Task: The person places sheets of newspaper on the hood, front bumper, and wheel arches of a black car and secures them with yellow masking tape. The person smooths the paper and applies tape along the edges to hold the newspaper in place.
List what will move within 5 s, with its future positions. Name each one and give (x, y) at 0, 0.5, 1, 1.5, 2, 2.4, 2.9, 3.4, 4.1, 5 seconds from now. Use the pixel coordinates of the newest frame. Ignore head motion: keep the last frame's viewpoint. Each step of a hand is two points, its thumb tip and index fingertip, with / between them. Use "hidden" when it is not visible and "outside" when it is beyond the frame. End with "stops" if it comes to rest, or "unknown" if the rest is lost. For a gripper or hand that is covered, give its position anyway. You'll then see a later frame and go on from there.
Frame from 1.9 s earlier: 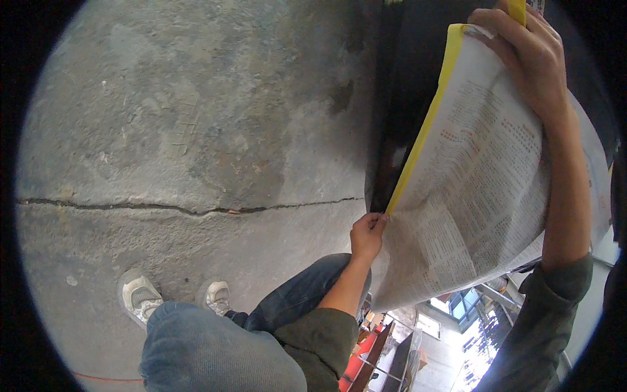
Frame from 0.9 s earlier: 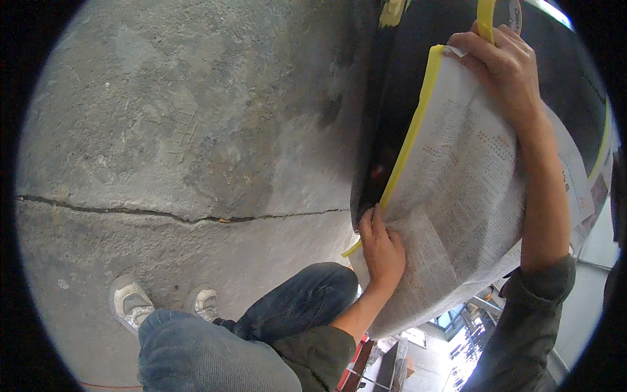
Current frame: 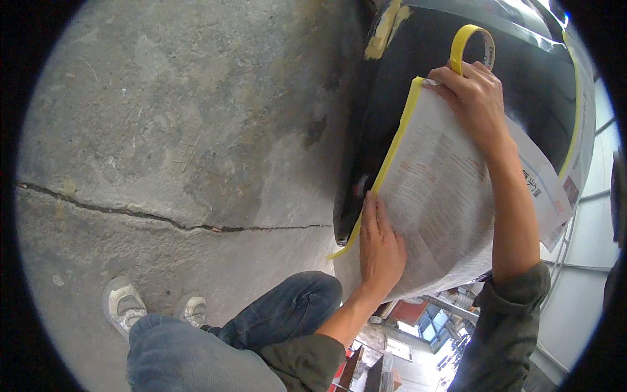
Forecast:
newspaper sheet with yellow taped edge: (443, 201) (448, 206) (435, 228) (453, 222) (456, 197) (453, 209) (453, 197) (461, 200) (450, 221) (443, 225)
yellow masking tape roll: (473, 51) (474, 56) (492, 77) (501, 97) (491, 82) (499, 92) (483, 67) (487, 75) (500, 126) (496, 128)
left hand: (394, 233)/(376, 198) (406, 205)/(396, 166) (413, 178)/(399, 140) (418, 192)/(405, 150) (425, 183)/(409, 147) (412, 194)/(399, 156) (414, 209)/(398, 168) (425, 181)/(408, 140) (419, 174)/(421, 143) (424, 143)/(437, 127)
right hand: (435, 82)/(434, 74) (437, 84)/(441, 80) (449, 95)/(453, 91) (453, 105)/(458, 99) (448, 94)/(455, 92) (451, 103)/(457, 97) (442, 94)/(446, 85) (446, 90)/(451, 87) (452, 126)/(461, 129) (452, 126)/(459, 130)

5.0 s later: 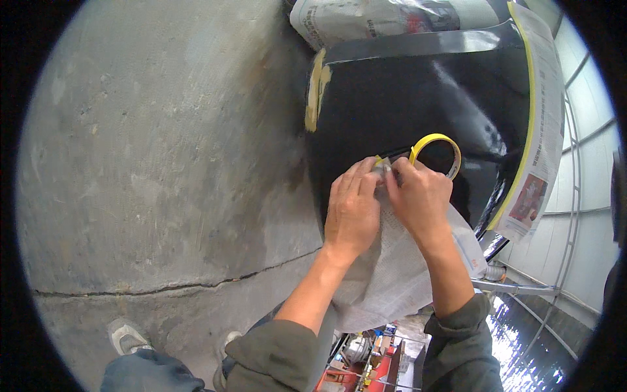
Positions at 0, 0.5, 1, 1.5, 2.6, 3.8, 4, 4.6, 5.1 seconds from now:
newspaper sheet with yellow taped edge: (394, 257) (412, 252) (383, 271) (458, 253) (376, 246) (404, 246) (390, 230) (380, 229) (375, 222)
yellow masking tape roll: (435, 158) (508, 264) (497, 286) (489, 301) (366, 305) (412, 282) (422, 274) (415, 276) (406, 249)
left hand: (369, 193)/(376, 177) (365, 190)/(374, 172) (375, 177)/(394, 144) (491, 155)/(477, 125) (424, 95)/(395, 60) (429, 181)/(472, 171) (396, 160)/(418, 102) (395, 151)/(379, 146) (384, 189)/(401, 172)
right hand: (390, 172)/(398, 172) (451, 261)/(479, 242) (356, 313)/(365, 305) (461, 284)/(473, 282) (360, 300)/(353, 293) (390, 271)/(412, 262) (400, 266)/(406, 260) (386, 261)/(403, 251) (374, 240)/(378, 240)

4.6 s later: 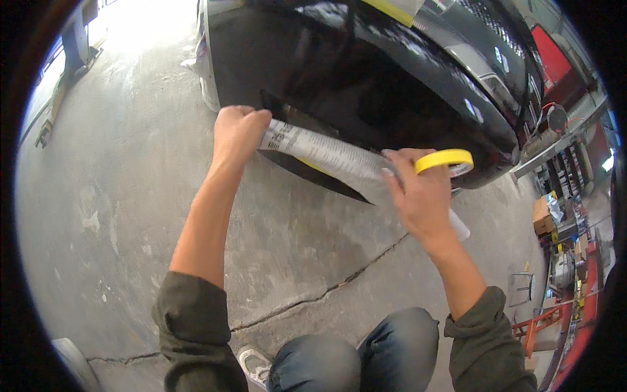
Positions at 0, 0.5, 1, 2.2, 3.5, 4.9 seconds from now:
newspaper sheet with yellow taped edge: (333, 162) (331, 160) (343, 157) (345, 157) (334, 146) (335, 146)
yellow masking tape roll: (444, 163) (410, 146) (440, 166) (463, 168) (346, 187) (379, 185)
left hand: (263, 119)/(262, 125) (291, 140)/(289, 117) (291, 108)/(283, 98) (280, 98)/(271, 98) (290, 122)/(288, 120) (286, 97)/(272, 98)
right hand: (383, 179)/(393, 153) (366, 170)/(376, 166) (395, 172)/(408, 174) (418, 172)/(427, 175) (338, 178)/(344, 156) (374, 149)/(377, 167)

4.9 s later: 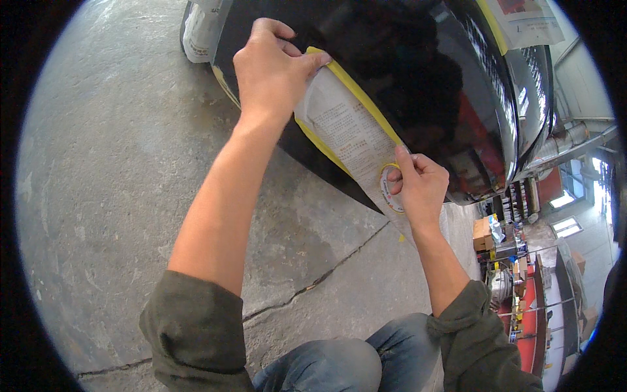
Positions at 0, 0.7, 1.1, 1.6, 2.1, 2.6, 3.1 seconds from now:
newspaper sheet with yellow taped edge: (353, 132) (371, 152) stops
yellow masking tape roll: (394, 187) (393, 188) (407, 213) (414, 198) (412, 197) (407, 199) (417, 208)
left hand: (320, 56)/(299, 51) (328, 68)/(318, 77) (361, 93)/(349, 105) (365, 95)/(353, 108) (374, 107)/(362, 119) (397, 136)/(386, 146) (395, 131)/(382, 142)
right hand: (399, 148)/(393, 167) (395, 148)/(391, 166) (408, 190)/(401, 188) (422, 166)/(416, 177) (419, 166)/(412, 180) (414, 175)/(406, 179) (426, 180)/(419, 192)

